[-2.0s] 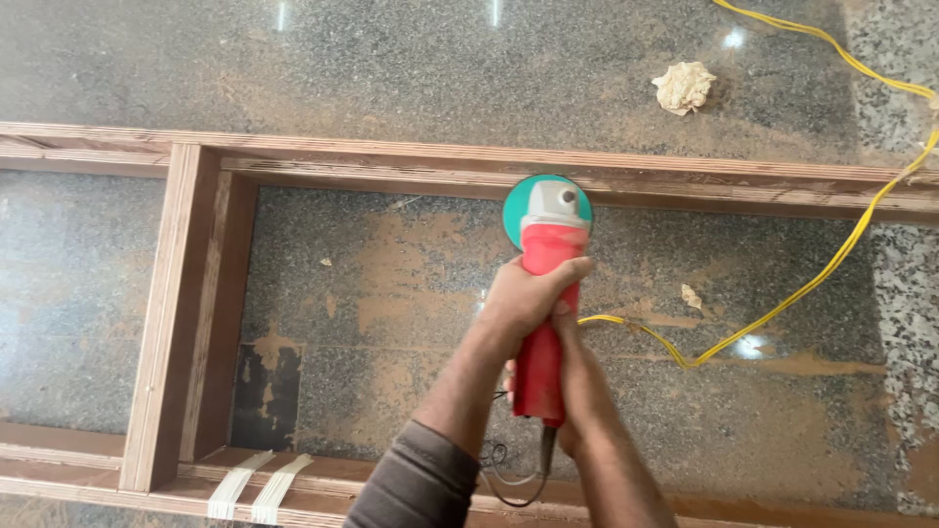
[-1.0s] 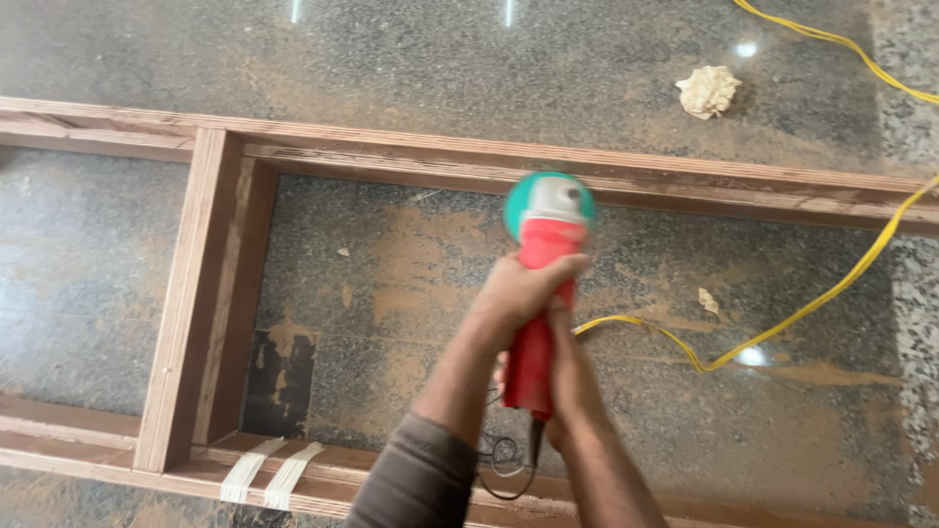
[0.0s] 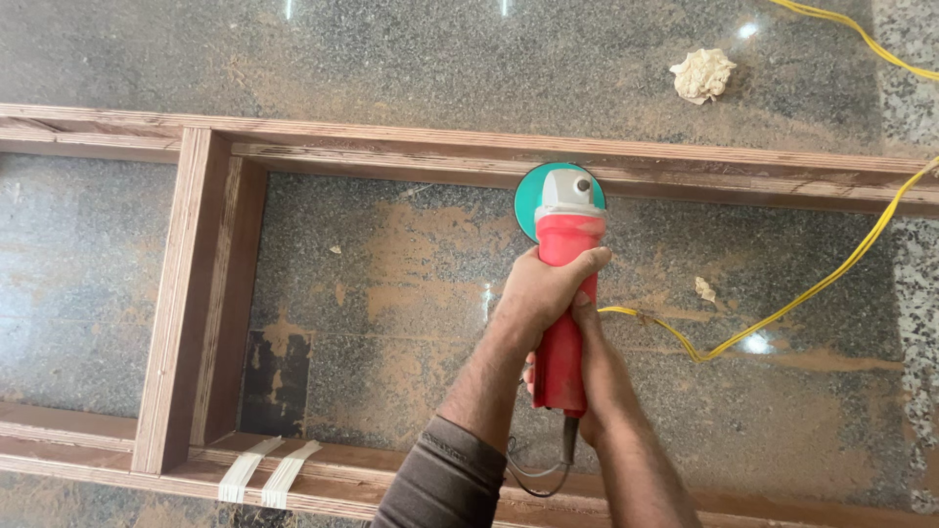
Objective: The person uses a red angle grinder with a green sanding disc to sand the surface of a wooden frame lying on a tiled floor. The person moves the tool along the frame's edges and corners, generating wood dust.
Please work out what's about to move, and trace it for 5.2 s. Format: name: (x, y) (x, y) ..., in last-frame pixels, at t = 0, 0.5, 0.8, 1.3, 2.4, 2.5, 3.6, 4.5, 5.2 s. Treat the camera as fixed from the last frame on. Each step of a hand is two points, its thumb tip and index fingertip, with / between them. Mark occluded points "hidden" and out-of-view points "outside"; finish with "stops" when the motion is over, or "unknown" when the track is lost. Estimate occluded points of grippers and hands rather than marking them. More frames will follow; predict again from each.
red angle grinder with green sanding disc: (565, 274) (414, 259) (468, 264) (643, 297) (572, 289) (584, 291) (655, 293) (680, 286) (641, 286)
left hand: (596, 255)/(572, 255) (429, 221)/(429, 234) (487, 233)/(485, 243) (684, 277)/(656, 273) (603, 265)/(584, 265) (614, 268)/(594, 269) (696, 270)/(662, 267) (722, 263)/(683, 259) (679, 264)/(650, 266)
right hand: (590, 294)/(536, 330) (428, 270)/(411, 310) (485, 281)/(457, 327) (671, 317)/(608, 344) (605, 310)/(564, 351) (619, 310)/(575, 349) (693, 308)/(637, 346) (716, 304)/(656, 340) (682, 308)/(629, 342)

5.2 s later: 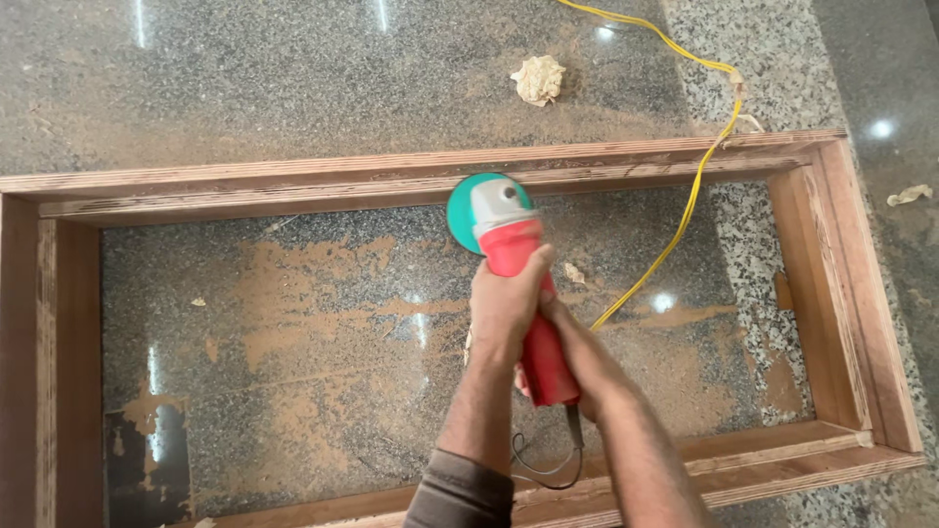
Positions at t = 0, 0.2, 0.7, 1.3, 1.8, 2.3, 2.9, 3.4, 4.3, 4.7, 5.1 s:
red angle grinder with green sanding disc: (518, 279) (521, 285) (618, 281) (436, 268) (364, 290) (404, 302) (537, 303) (562, 279) (586, 282) (634, 287) (692, 287)
left hand: (545, 254)/(524, 258) (548, 259)/(523, 259) (658, 261)/(617, 257) (444, 236)/(450, 242) (373, 266)/(382, 271) (420, 277)/(424, 283) (562, 286)/(545, 281) (591, 260)/(569, 261) (616, 259)/(584, 261) (670, 266)/(632, 269) (734, 273)/(672, 270)
right hand: (553, 293)/(517, 332) (552, 296)/(520, 341) (652, 296)/(603, 318) (493, 255)/(504, 282) (480, 226)/(499, 166) (518, 294)/(527, 272) (596, 335)/(540, 354) (594, 296)/(546, 337) (621, 292)/(571, 343) (674, 302)/(617, 346) (732, 304)/(673, 319)

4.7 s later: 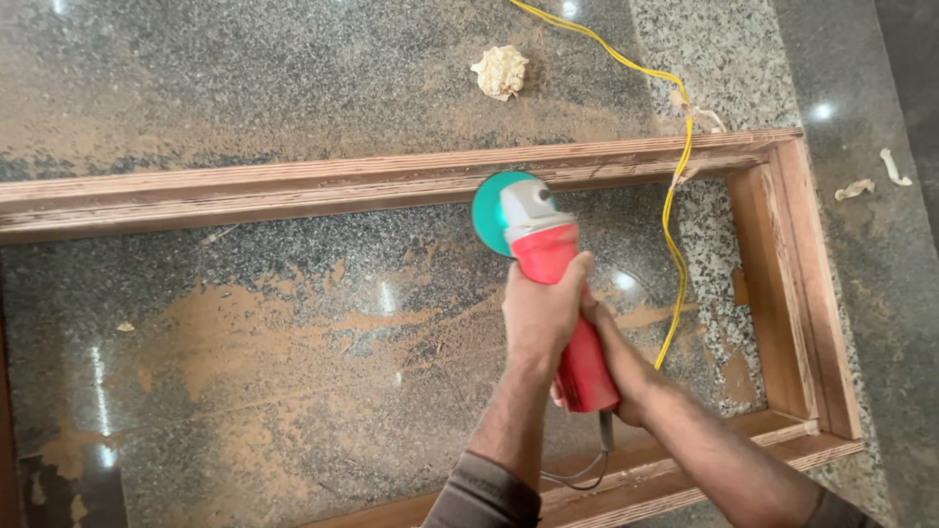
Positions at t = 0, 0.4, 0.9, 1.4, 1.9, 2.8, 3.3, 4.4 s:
red angle grinder with green sanding disc: (555, 282) (611, 274) (474, 291) (571, 282) (298, 352) (381, 347) (506, 276) (526, 279)
left hand: (585, 258)/(551, 263) (647, 256)/(591, 257) (501, 259)/(480, 266) (598, 258)/(553, 259) (305, 324)/(314, 321) (388, 327)/(383, 314) (532, 253)/(504, 256) (555, 249)/(526, 254)
right hand: (594, 293)/(547, 343) (649, 287)/(598, 306) (517, 295)/(487, 361) (604, 292)/(556, 314) (375, 318)/(390, 317) (426, 346)/(398, 395) (547, 281)/(492, 338) (570, 279)/(524, 347)

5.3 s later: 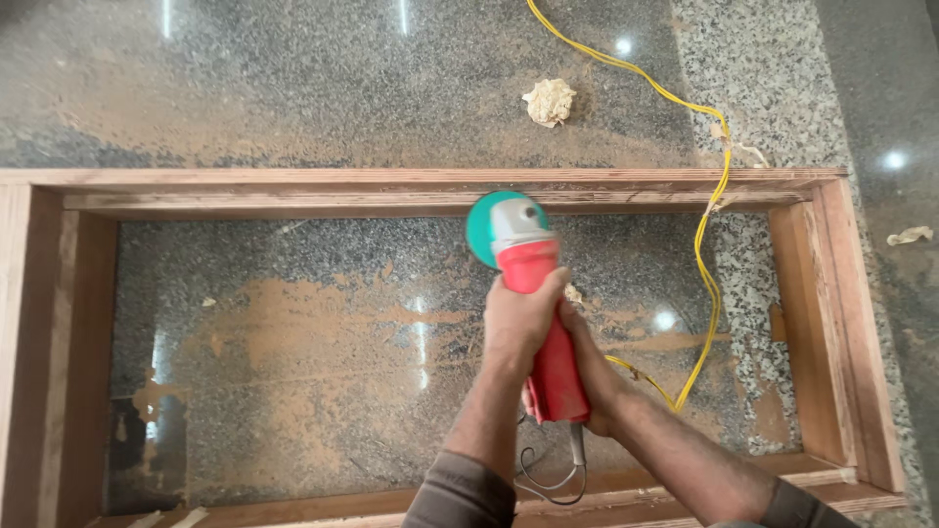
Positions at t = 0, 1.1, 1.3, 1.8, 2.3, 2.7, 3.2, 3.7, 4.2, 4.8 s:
red angle grinder with green sanding disc: (533, 296) (332, 414) (279, 452) outside outside outside outside outside outside (84, 420)
left hand: (563, 275)/(535, 275) (341, 388)/(342, 384) (281, 425)/(288, 417) outside/(216, 509) outside outside outside outside outside (1, 436)/(49, 417)
right hand: (570, 299)/(517, 354) (490, 271)/(497, 250) (461, 283)/(466, 255) (415, 293)/(423, 263) (347, 303)/(354, 267) (278, 417)/(287, 373) (91, 399)/(3, 369) (81, 389)/(25, 394) (57, 399)/(1, 408) (86, 389)/(184, 401)

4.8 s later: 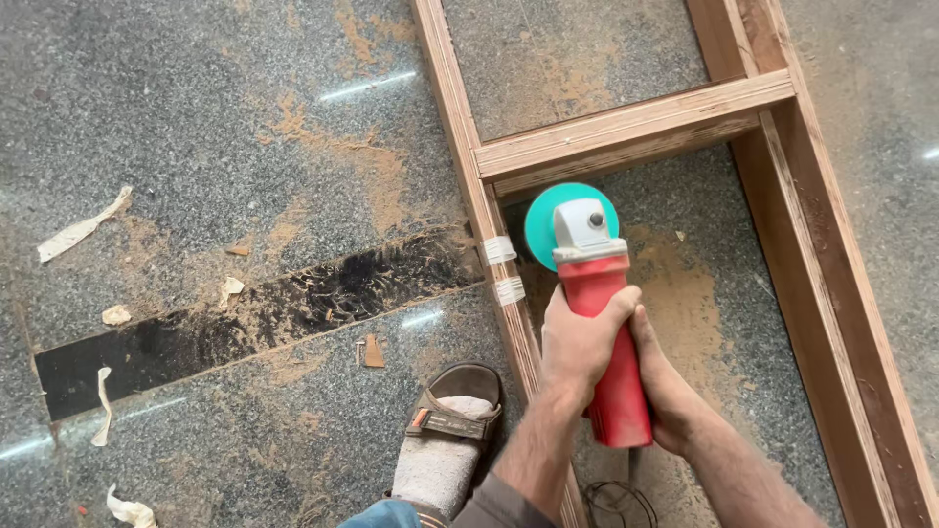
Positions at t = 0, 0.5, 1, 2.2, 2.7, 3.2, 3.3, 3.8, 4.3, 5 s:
red angle grinder with green sanding disc: (597, 302) (577, 303) (571, 305) (581, 309) (590, 305) (583, 308) (585, 309) (585, 306) (585, 309) (575, 291)
left hand: (630, 294)/(601, 279) (610, 291)/(583, 279) (601, 290)/(569, 284) (612, 292)/(579, 288) (617, 290)/(580, 285) (614, 292)/(577, 287) (615, 293)/(578, 289) (615, 294)/(578, 289) (616, 295)/(578, 285) (604, 285)/(570, 279)
right hand: (642, 310)/(587, 341) (617, 318)/(571, 348) (613, 316)/(574, 343) (622, 320)/(583, 345) (628, 318)/(590, 350) (627, 321)/(584, 351) (627, 320)/(586, 349) (624, 322)/(582, 345) (626, 321)/(582, 351) (614, 313)/(576, 325)

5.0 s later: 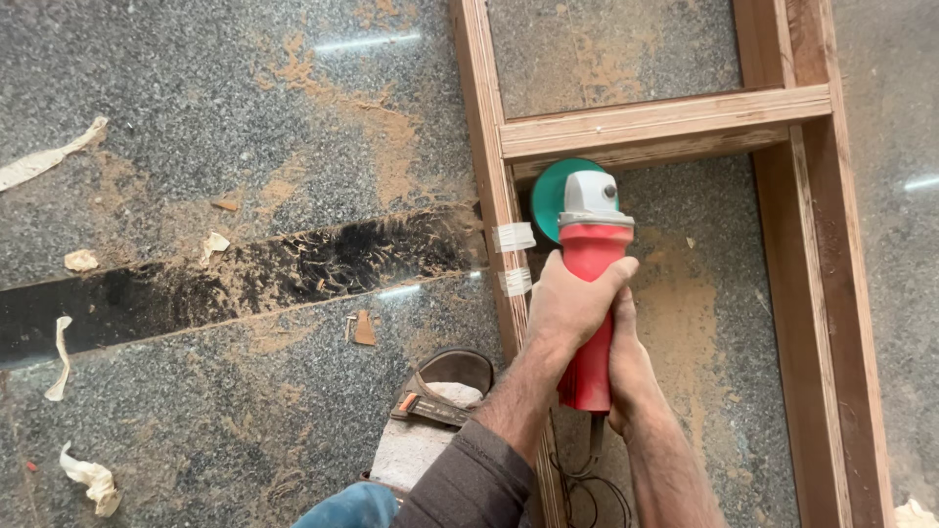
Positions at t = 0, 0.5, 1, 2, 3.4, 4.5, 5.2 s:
red angle grinder with green sanding disc: (590, 274) (583, 276) (660, 372) hidden outside outside (581, 245)
yellow power cord: hidden hidden outside outside outside (789, 68) (911, 19)
left hand: (627, 267)/(585, 262) (625, 264)/(583, 259) (741, 379)/(697, 350) unknown
right hand: (631, 297)/(582, 310) (626, 295)/(574, 319) (662, 457)/(614, 466) unknown

